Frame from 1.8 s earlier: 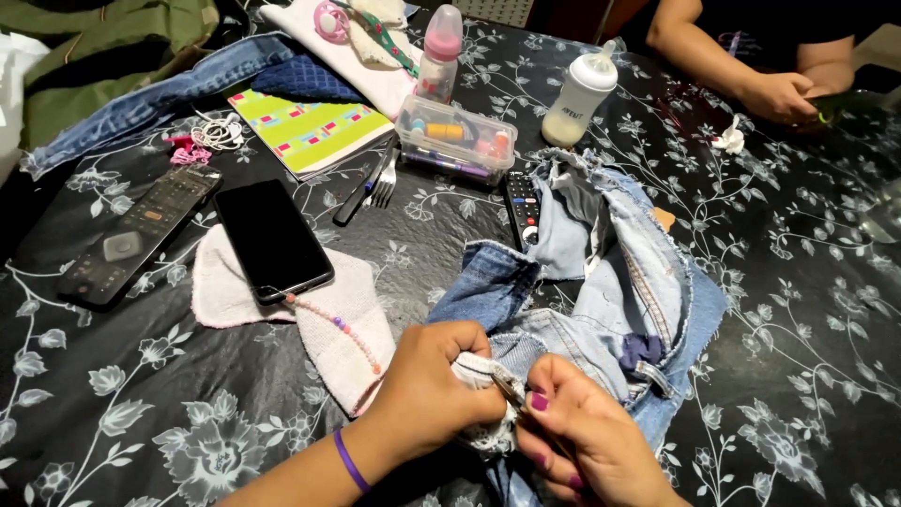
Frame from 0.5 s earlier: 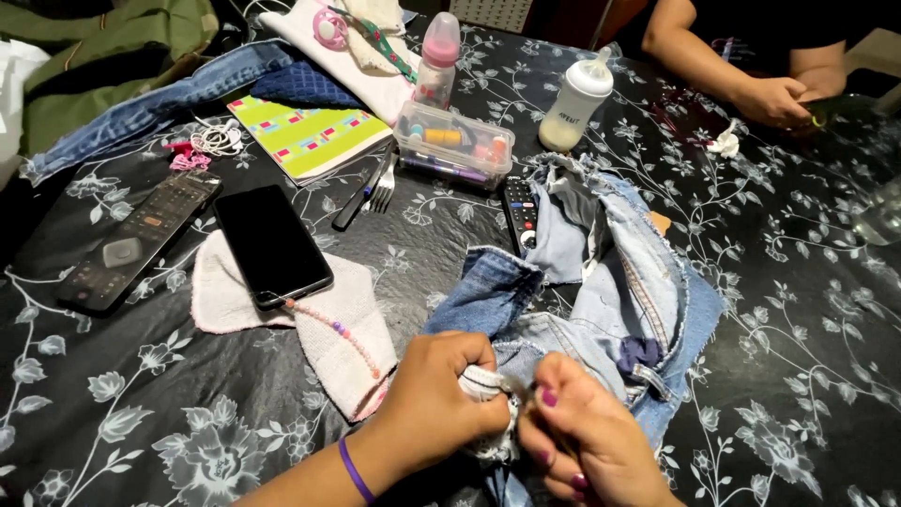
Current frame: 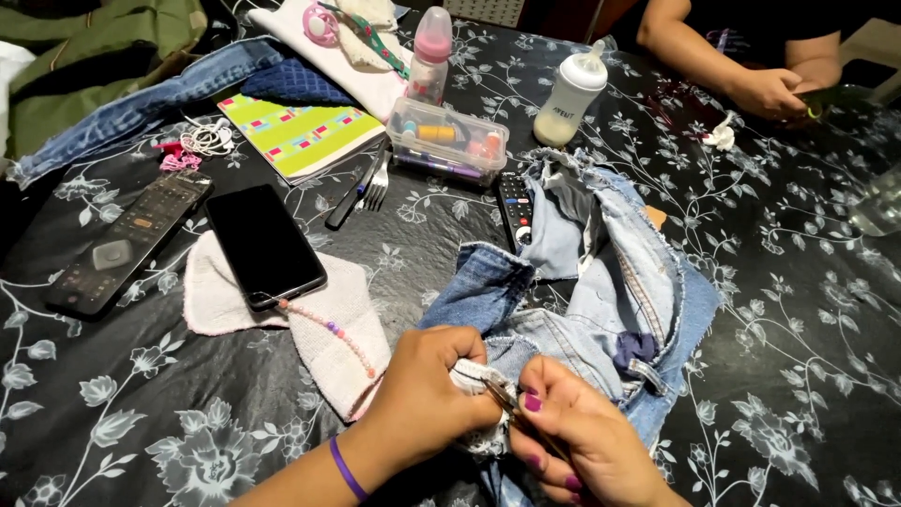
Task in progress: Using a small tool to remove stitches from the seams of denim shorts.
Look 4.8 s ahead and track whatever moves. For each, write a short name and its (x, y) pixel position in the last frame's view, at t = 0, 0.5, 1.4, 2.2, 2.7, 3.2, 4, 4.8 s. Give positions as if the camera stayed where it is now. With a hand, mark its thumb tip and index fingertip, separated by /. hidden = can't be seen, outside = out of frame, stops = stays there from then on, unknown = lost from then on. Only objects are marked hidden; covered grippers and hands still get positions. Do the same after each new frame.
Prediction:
right hand: (520, 396)/(536, 400) (518, 401)/(536, 402) (519, 402)/(534, 407) (521, 401)/(532, 405) (536, 393)/(544, 401) (519, 406)/(526, 414) stops

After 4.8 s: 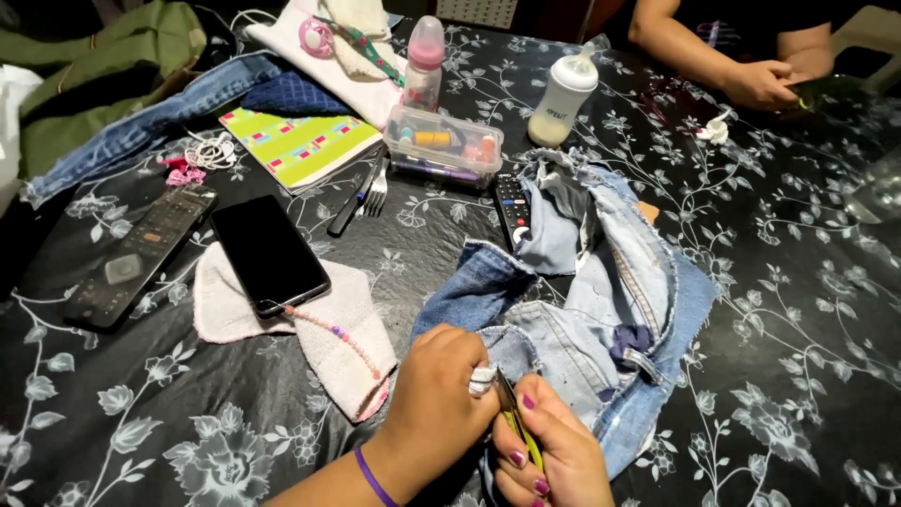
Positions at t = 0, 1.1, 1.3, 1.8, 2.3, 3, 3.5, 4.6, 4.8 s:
light blue denim shorts: (580, 308) (596, 331) (594, 329) (597, 330) (603, 329) (611, 329) (600, 331) stops
yellow-handled thread snips: (518, 420) (529, 443) (526, 442) (523, 441) (524, 433) (523, 425) (539, 410) (526, 404) (531, 408)
left hand: (490, 384)/(475, 375) (504, 394)/(504, 383) (500, 394)/(503, 380) (499, 396)/(504, 383) (503, 391)/(504, 381) (509, 396)/(509, 385) (495, 392)/(490, 383) (496, 400)/(493, 380) (501, 400)/(493, 379)
right hand: (518, 405)/(526, 408) (535, 415)/(540, 432) (532, 419)/(538, 432) (529, 416)/(537, 430) (531, 410)/(541, 421) (525, 397)/(534, 409) (535, 419)/(551, 421) (520, 418)/(540, 414) (528, 422)/(548, 421)

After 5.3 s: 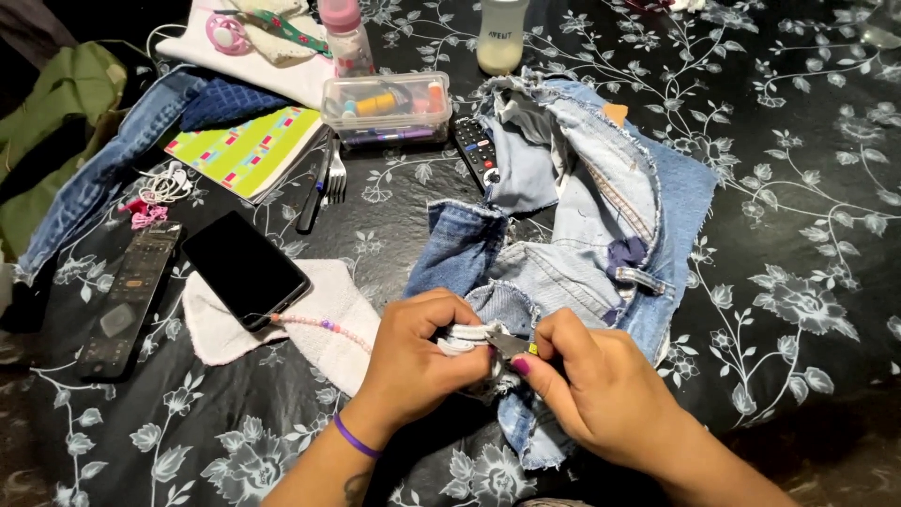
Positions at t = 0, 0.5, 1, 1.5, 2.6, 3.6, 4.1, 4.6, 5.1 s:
light blue denim shorts: (572, 259) (570, 259) (570, 256) (568, 238) (552, 247) (547, 263) (549, 255) (552, 265) (545, 257)
yellow-handled thread snips: (527, 348) (526, 349) (534, 343) (560, 318) (554, 319) (514, 352) (553, 310) (537, 347) (535, 349)
right hand: (522, 365)/(547, 354) (522, 362)/(548, 359) (531, 361)/(558, 358) (521, 338)/(558, 277) (531, 308)/(568, 269) (476, 343)/(504, 294) (514, 312)/(539, 277) (517, 359)/(523, 332) (517, 362)/(524, 334)

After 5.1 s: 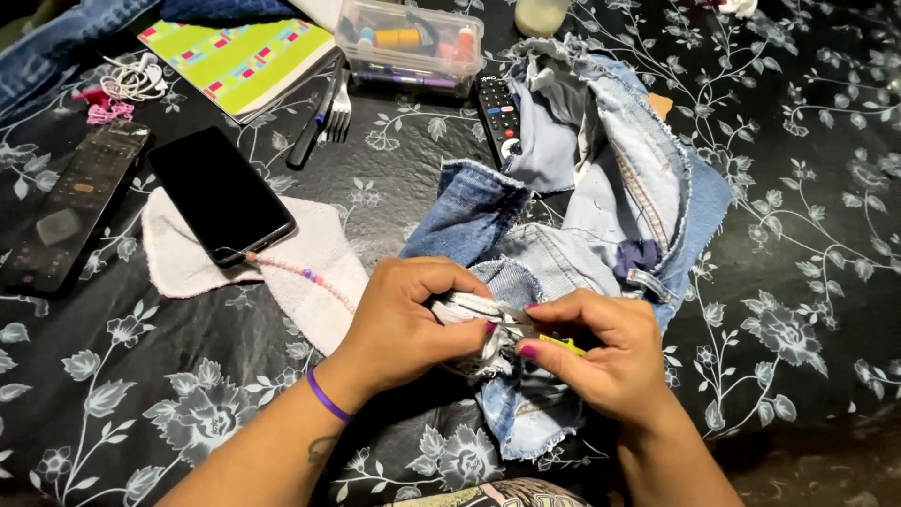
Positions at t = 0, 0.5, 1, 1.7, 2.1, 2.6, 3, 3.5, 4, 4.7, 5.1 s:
light blue denim shorts: (574, 242) (578, 241) (581, 242) (580, 241) (584, 239) (588, 244) (589, 245) (591, 245) stops
yellow-handled thread snips: (542, 337) (536, 339) (542, 344) (520, 336) (521, 339) stops
right hand: (522, 347)/(532, 319) (517, 351)/(525, 322) (526, 357)/(527, 330) (526, 327)/(528, 353) (526, 325)/(525, 349) (540, 321)/(522, 346) (526, 320)/(520, 321) (530, 325)/(526, 333) (530, 320)/(535, 334) stops

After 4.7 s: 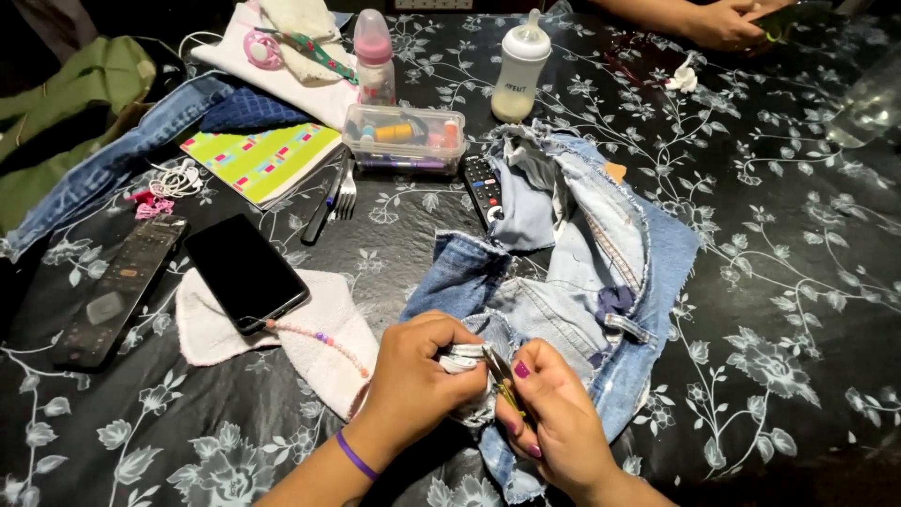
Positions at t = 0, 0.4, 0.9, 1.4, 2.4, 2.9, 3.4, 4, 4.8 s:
light blue denim shorts: (562, 293) (564, 292) (565, 292) (563, 293) (539, 293) stops

